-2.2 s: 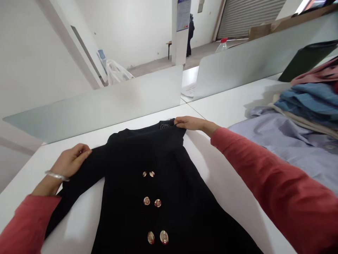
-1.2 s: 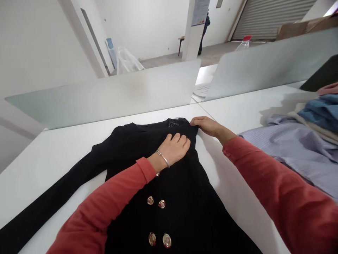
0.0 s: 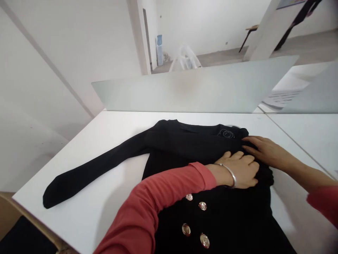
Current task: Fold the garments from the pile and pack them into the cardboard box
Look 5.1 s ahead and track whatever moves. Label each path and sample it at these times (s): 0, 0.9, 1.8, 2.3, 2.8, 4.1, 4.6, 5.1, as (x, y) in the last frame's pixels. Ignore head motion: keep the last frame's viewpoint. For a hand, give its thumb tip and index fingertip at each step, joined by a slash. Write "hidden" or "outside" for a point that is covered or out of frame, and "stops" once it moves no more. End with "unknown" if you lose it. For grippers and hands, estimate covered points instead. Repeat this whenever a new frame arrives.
black top with gold buttons: (200, 185) (193, 188) (189, 176) (178, 169) (175, 169) (195, 184) (191, 182) (201, 190)
left hand: (260, 178)/(255, 168) (75, 181)/(78, 176) (55, 169)/(55, 172) (54, 170)/(54, 164) (57, 170)/(58, 162) (74, 171)/(66, 172) unknown
right hand: (244, 145)/(240, 141) (168, 153)/(166, 145) (136, 141)/(136, 139) (128, 139)/(130, 140) (121, 144)/(124, 146) (154, 131)/(155, 124) (172, 151)/(169, 139) (269, 160)/(253, 143)

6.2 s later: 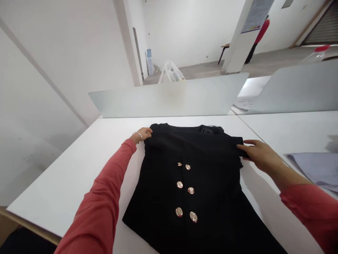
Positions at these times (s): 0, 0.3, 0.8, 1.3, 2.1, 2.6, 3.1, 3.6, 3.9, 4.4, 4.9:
left hand: (151, 136)/(153, 133) (150, 139)/(150, 134) (141, 144)/(143, 141) (142, 150)/(148, 143) (155, 145)/(155, 138) (136, 197)/(136, 181) (183, 207)/(185, 198) (233, 171)/(243, 170) (235, 174)/(244, 172) (143, 179)/(149, 174) (126, 216)/(138, 212)
right hand: (235, 146)/(240, 142) (230, 148)/(234, 144) (224, 148)/(227, 141) unknown

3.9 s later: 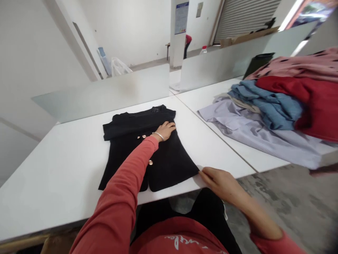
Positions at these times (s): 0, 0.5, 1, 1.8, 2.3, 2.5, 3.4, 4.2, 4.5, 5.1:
black top with gold buttons: (144, 143) (145, 145) (145, 146) (148, 163) (154, 157) (153, 144) (158, 151) (156, 152) (157, 153) (154, 151)
left hand: (172, 131)/(178, 129) (109, 153)/(113, 149) (102, 185)/(112, 180) (84, 210)/(103, 199) unknown

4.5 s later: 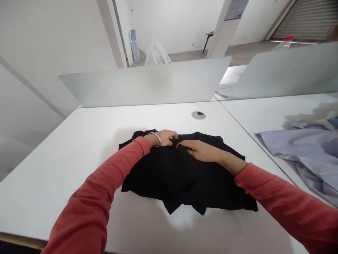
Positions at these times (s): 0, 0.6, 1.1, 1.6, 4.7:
black top with gold buttons: (184, 174) (183, 173) (184, 173) (184, 169) (21, 249)
left hand: (171, 144)/(176, 140) (175, 148)/(175, 149) (168, 153)/(165, 152) (165, 147)/(162, 147) outside
right hand: (185, 150)/(177, 152) (196, 158)/(177, 148) (196, 155)/(197, 155) (193, 145)/(194, 146) unknown

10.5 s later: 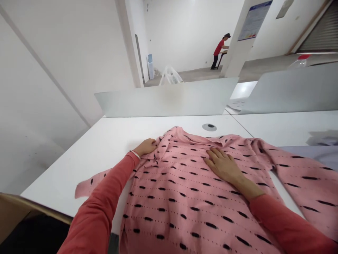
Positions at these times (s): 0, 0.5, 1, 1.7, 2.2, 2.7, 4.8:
pink sweater with black dashes: (190, 198) (184, 191) (192, 184) (193, 174) (203, 176) (197, 181) (195, 184)
left hand: (156, 146)/(155, 147) (141, 130)/(140, 125) (183, 139)/(179, 131) (179, 128)/(173, 124) (177, 125)/(170, 122) (224, 178)/(225, 164) (184, 138)/(183, 134)
right hand: (206, 159)/(206, 152) (206, 158)/(207, 151) (216, 140)/(220, 136) (214, 132)/(218, 128) (279, 130)/(260, 128) unknown

